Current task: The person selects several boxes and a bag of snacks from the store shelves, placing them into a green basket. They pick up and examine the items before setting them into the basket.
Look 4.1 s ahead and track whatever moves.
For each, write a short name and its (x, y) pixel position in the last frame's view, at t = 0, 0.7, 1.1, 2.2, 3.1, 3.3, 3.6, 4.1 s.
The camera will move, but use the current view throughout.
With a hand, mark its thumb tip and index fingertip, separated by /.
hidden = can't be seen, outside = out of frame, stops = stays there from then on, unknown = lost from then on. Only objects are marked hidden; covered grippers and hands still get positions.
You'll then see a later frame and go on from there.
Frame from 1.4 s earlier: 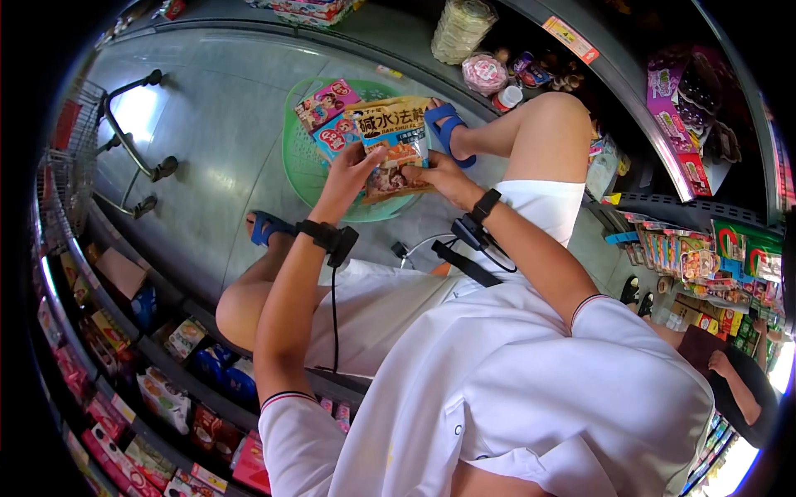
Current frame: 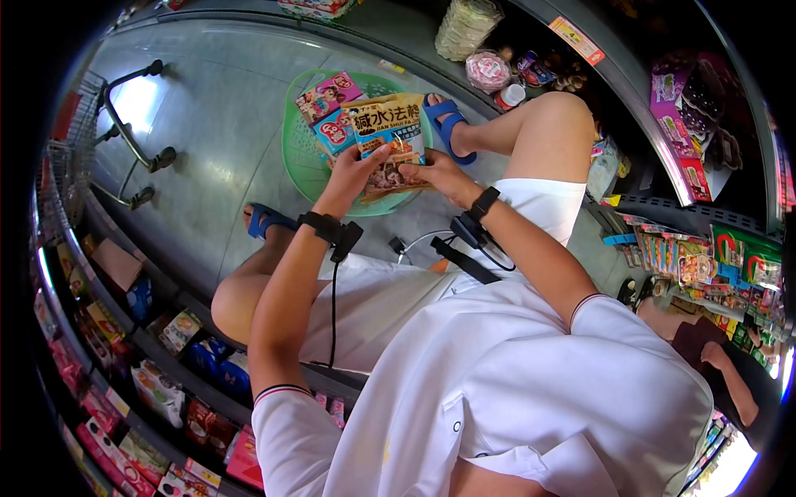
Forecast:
tan and blue snack bag: (388, 143) (427, 136) (437, 137) (396, 144) (412, 80) (394, 106) (395, 127) (395, 127)
left hand: (386, 147)/(388, 149) (379, 138)/(391, 139) (375, 139)/(383, 141) (380, 165)/(370, 153) (351, 149)/(338, 140) (351, 152)/(342, 145) (342, 143)/(333, 133) (329, 148)/(326, 140)
right hand: (404, 168)/(400, 159) (449, 126)/(414, 130) (446, 132)/(409, 137) (412, 145)/(398, 149) (417, 93)/(434, 88) (413, 105)/(430, 94) (376, 61)/(365, 17) (692, 414)/(688, 470)

